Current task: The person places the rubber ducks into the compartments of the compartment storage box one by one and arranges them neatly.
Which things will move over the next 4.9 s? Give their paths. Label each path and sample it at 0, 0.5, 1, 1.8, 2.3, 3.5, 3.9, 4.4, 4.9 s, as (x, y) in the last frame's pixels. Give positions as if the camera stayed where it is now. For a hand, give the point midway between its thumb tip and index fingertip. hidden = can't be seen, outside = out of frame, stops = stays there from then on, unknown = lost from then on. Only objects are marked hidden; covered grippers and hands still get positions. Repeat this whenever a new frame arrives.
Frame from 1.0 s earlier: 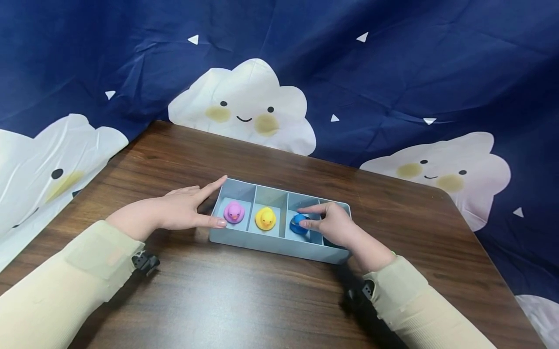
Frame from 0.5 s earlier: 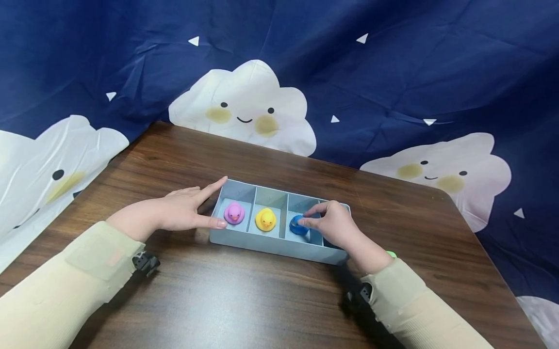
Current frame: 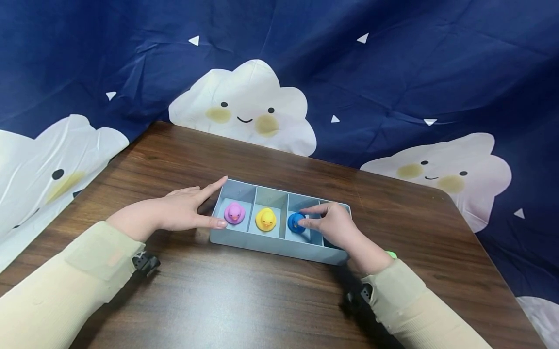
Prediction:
green rubber duck: (391, 256) (391, 256) (391, 256) (391, 256) (391, 256) (386, 263) (385, 261) (386, 248) (381, 231)
right hand: (306, 218) (307, 219) (307, 221) (402, 198) (416, 251) (397, 259) (396, 257) (397, 243) (395, 227)

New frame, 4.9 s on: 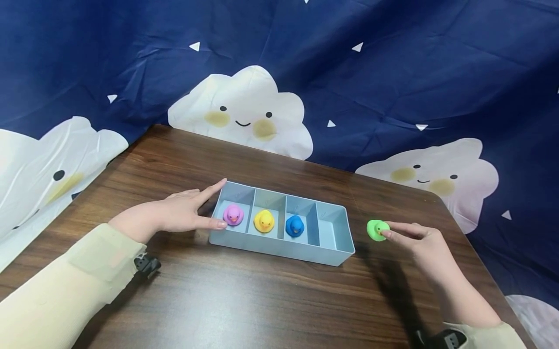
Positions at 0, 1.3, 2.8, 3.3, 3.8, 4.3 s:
green rubber duck: (377, 230) (336, 222) (327, 232) (327, 232) (327, 232) hidden
right hand: (389, 227) (345, 219) (334, 230) stops

